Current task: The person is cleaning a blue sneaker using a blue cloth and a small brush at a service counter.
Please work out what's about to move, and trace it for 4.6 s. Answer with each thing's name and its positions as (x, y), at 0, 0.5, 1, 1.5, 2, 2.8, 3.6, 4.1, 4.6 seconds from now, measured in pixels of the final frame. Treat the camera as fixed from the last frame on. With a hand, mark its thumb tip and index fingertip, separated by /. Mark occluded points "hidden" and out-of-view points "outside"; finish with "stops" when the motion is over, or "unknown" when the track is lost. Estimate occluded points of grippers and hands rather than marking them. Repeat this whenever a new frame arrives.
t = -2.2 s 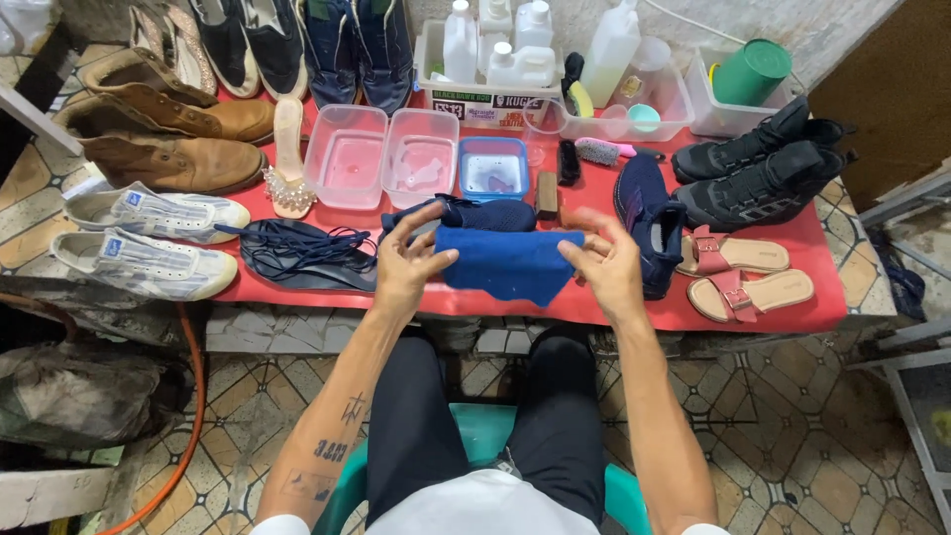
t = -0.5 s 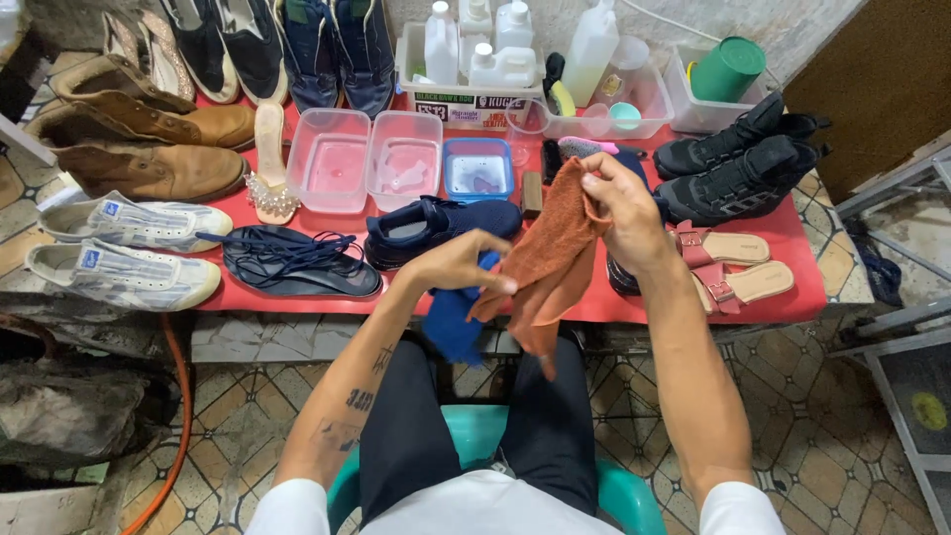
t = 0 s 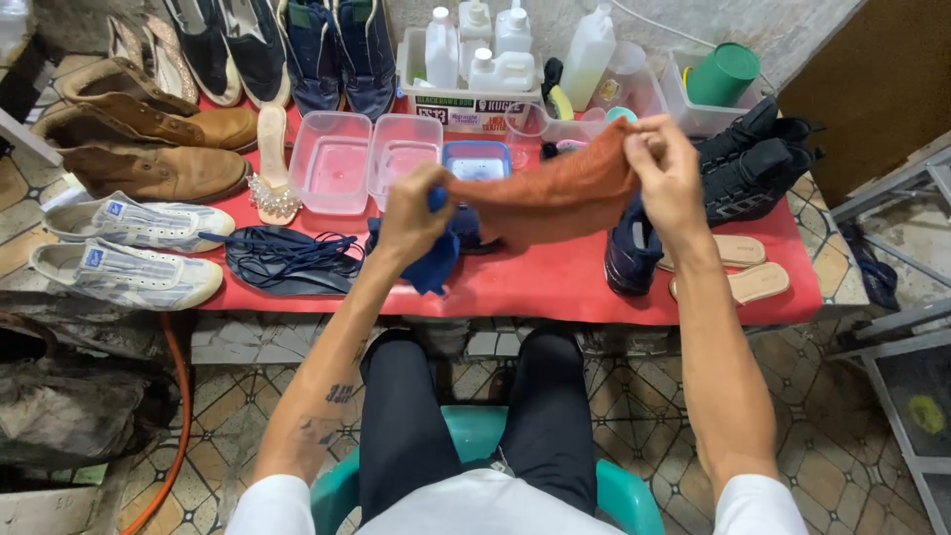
blue cloth: (431, 260) (402, 252) (393, 267) (384, 279) (358, 302) (477, 356) (427, 352) (476, 290) (497, 258)
orange cloth: (550, 196) (506, 197) (494, 195) (494, 194) (494, 245) (519, 298) (580, 186) (576, 193) (576, 193)
left hand: (452, 203)/(454, 186) (398, 174)/(408, 158) (388, 162)/(408, 143) (409, 184)/(408, 145) (406, 220)/(406, 213) (511, 259)/(524, 251) (469, 276)/(478, 273) (484, 265)/(498, 219) (496, 251)/(517, 218)
right hand: (633, 140)/(627, 133) (602, 222)/(590, 183) (593, 181)/(585, 172) (599, 186)/(583, 171) (586, 241)/(586, 236) (513, 284)/(515, 269) (564, 226)/(567, 191) (481, 294)/(474, 255) (492, 253)/(498, 253)

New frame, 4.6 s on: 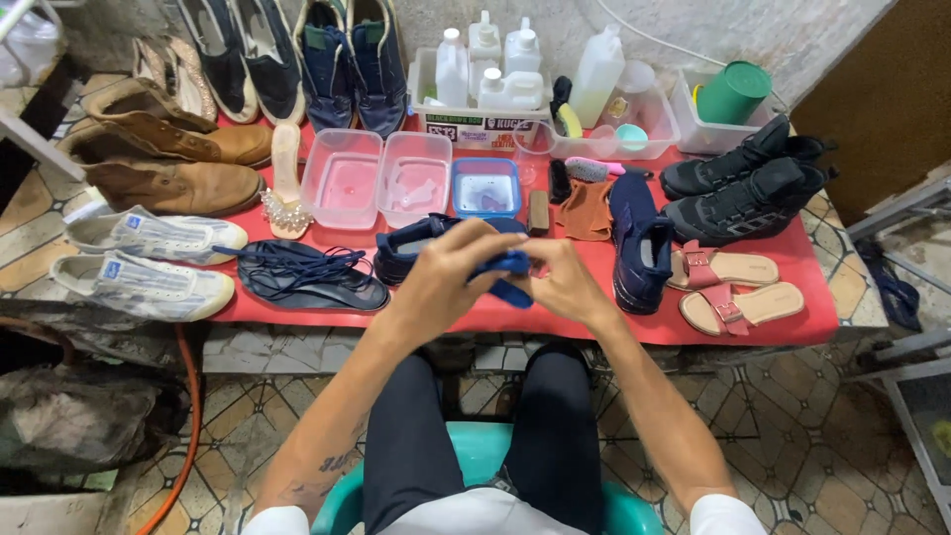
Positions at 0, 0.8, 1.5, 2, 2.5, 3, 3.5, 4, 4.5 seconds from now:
blue cloth: (504, 276) (539, 323) (581, 287) (561, 266) stops
navy blue knit sneaker: (416, 245) (416, 245) (416, 245) (416, 245) (463, 213) (463, 224) (437, 263) (434, 293) (424, 292)
small wooden brush: (538, 211) (538, 211) (538, 211) (538, 211) (538, 211) (538, 211) (538, 211) (538, 205) (534, 164)
left hand: (503, 270)/(523, 238) (468, 288)/(485, 276) (557, 294)/(566, 251) (490, 260)/(488, 247) (452, 238)/(437, 212) (441, 232)/(440, 226) (446, 310)/(445, 288) (425, 343)/(437, 334) (417, 351)/(429, 343)
right hand: (499, 271)/(505, 271) (549, 298)/(541, 281) (607, 286)/(610, 256) (591, 291)/(591, 281) (512, 255)/(540, 231) (498, 252)/(523, 219) (495, 262)/(488, 277) (530, 219)/(537, 207) (522, 180)/(539, 150)

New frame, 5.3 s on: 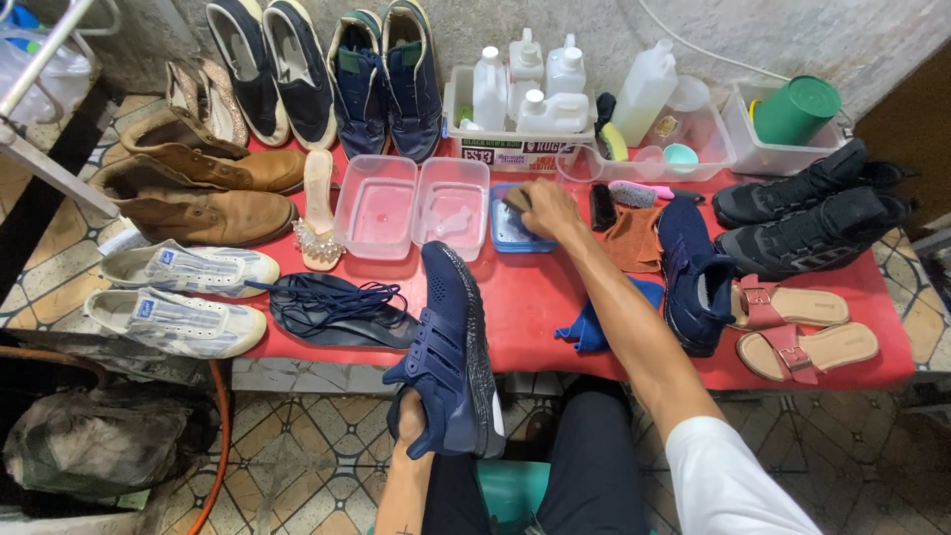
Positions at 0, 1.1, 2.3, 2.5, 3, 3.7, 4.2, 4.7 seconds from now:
navy blue knit sneaker: (452, 351) (456, 354) (470, 354) (471, 355) (480, 360) (513, 376) (518, 363) (520, 343)
small wooden brush: (517, 199) (510, 215) (526, 200) (526, 197) (540, 256) (537, 288) (534, 303) (568, 268)
left hand: (438, 388)/(450, 379) (435, 383)/(445, 375) (444, 380)/(456, 370) (454, 380)/(463, 365) (474, 389)/(469, 360) (517, 404)/(479, 335) (506, 395)/(495, 325) (505, 384)/(500, 316)
right hand: (527, 215)/(520, 192) (520, 230)/(514, 207) (527, 211)/(530, 178) (527, 207)/(541, 173) (552, 255)/(545, 245) (537, 310)/(534, 273) (545, 319)/(536, 284) (567, 288)/(567, 253)

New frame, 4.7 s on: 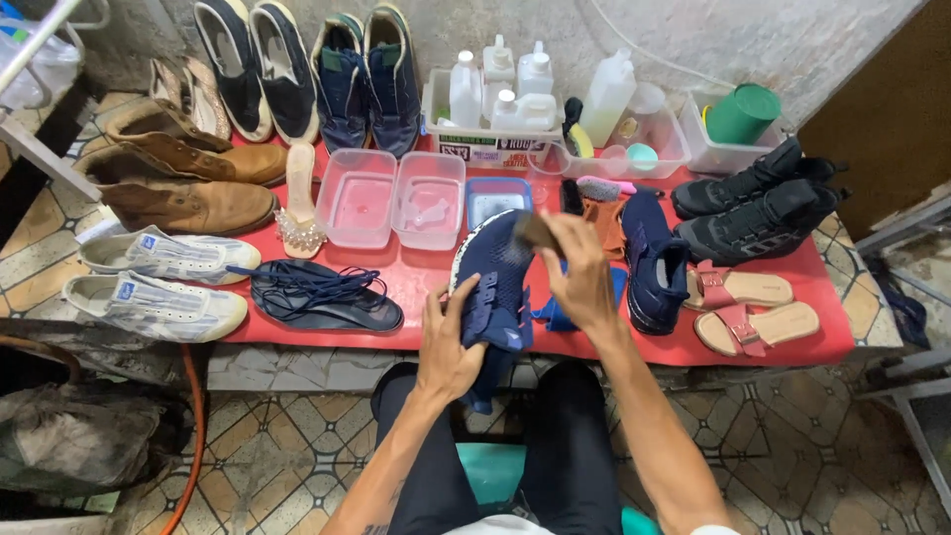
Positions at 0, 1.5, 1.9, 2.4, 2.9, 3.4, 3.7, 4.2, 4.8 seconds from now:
small wooden brush: (536, 232) (515, 227) (521, 224) (489, 245) (513, 242) (491, 234) (503, 223) (478, 253) (505, 227)
left hand: (481, 341)/(475, 276) (476, 342)/(475, 275) (474, 340)/(472, 273) (472, 340)/(472, 275) (473, 346)/(481, 280) (472, 344)/(480, 283) (472, 348)/(476, 288) (462, 338)/(455, 296) (463, 337)/(455, 294)
right hand: (535, 250)/(535, 215) (519, 243)/(512, 215) (527, 242)/(519, 210) (497, 256)/(487, 230) (519, 253)/(503, 232) (499, 250)/(484, 231) (510, 240)/(492, 222) (490, 260)/(474, 240) (513, 243)/(497, 220)

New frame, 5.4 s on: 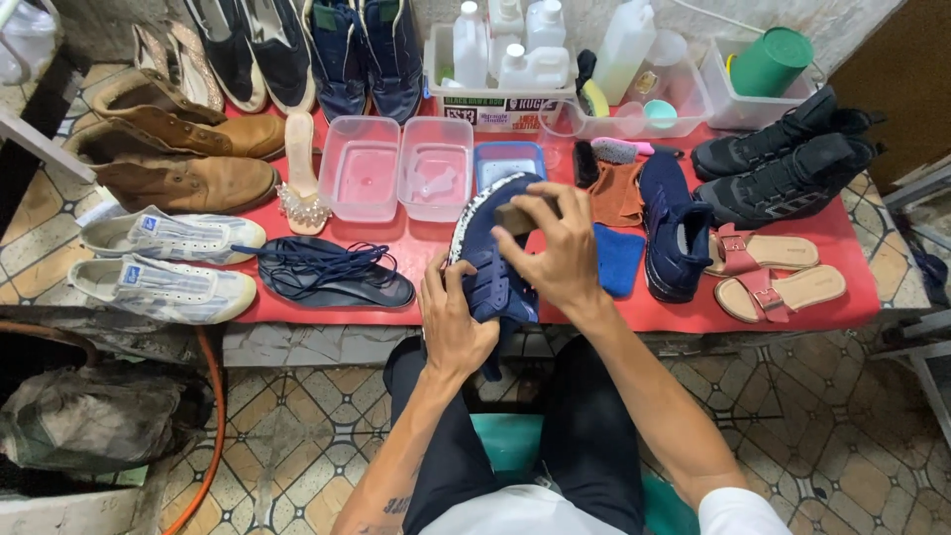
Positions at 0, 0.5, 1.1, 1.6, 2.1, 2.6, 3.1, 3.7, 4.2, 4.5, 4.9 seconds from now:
navy blue knit sneaker: (495, 270) (490, 271) (486, 269) (492, 283) (490, 276) (501, 278) (490, 264) (477, 256) (498, 269) stops
small wooden brush: (519, 215) (509, 207) (520, 202) (493, 223) (521, 233) (559, 192) (553, 182) (539, 222) (541, 183) (535, 184) (534, 179)
left hand: (485, 313)/(475, 272) (482, 313)/(470, 270) (478, 316)/(468, 271) (480, 309)/(470, 265) (467, 316)/(472, 236) (476, 317)/(479, 240) (468, 314)/(459, 231) (464, 309)/(454, 233) (478, 319)/(482, 245) (478, 319)/(487, 251) (482, 320)/(490, 252)
right hand: (496, 229)/(513, 202) (488, 223)/(497, 197) (494, 219)/(506, 197) (480, 239)/(484, 214) (509, 244)/(509, 220) (542, 208)/(552, 183) (548, 191)/(558, 169) (531, 229)/(541, 196) (532, 207)/(538, 170) (535, 205)/(539, 164) (529, 207)/(530, 170)

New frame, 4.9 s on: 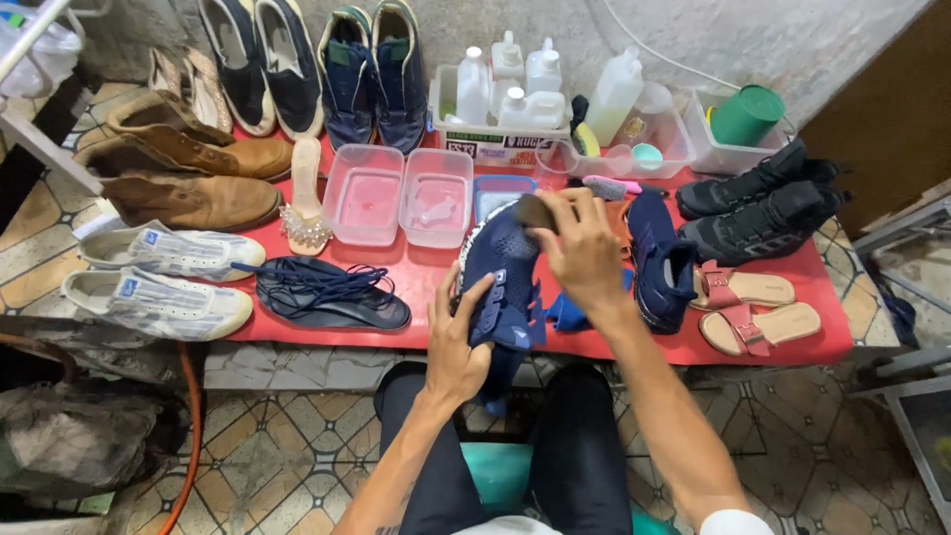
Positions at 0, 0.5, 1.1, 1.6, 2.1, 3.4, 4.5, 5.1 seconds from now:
navy blue knit sneaker: (501, 291) (503, 297) (518, 303) (517, 289) (502, 284) (511, 295) (503, 287) (503, 296)
small wooden brush: (535, 213) (559, 229) (572, 269) (555, 252) (512, 228) (497, 241) (542, 220) (564, 220)
left hand: (480, 344)/(492, 279) (487, 342)/(473, 273) (492, 294)/(486, 260) (509, 334)/(510, 258) (490, 316)/(514, 266) (497, 317)/(527, 271) (484, 321)/(497, 261) (483, 336)/(491, 270)
right hand: (530, 238)/(532, 204) (563, 238)/(569, 210) (594, 261)/(592, 253) (553, 257)/(563, 229) (516, 242)/(506, 214) (506, 253)/(498, 223) (533, 234)/(536, 201) (548, 227)/(566, 204)

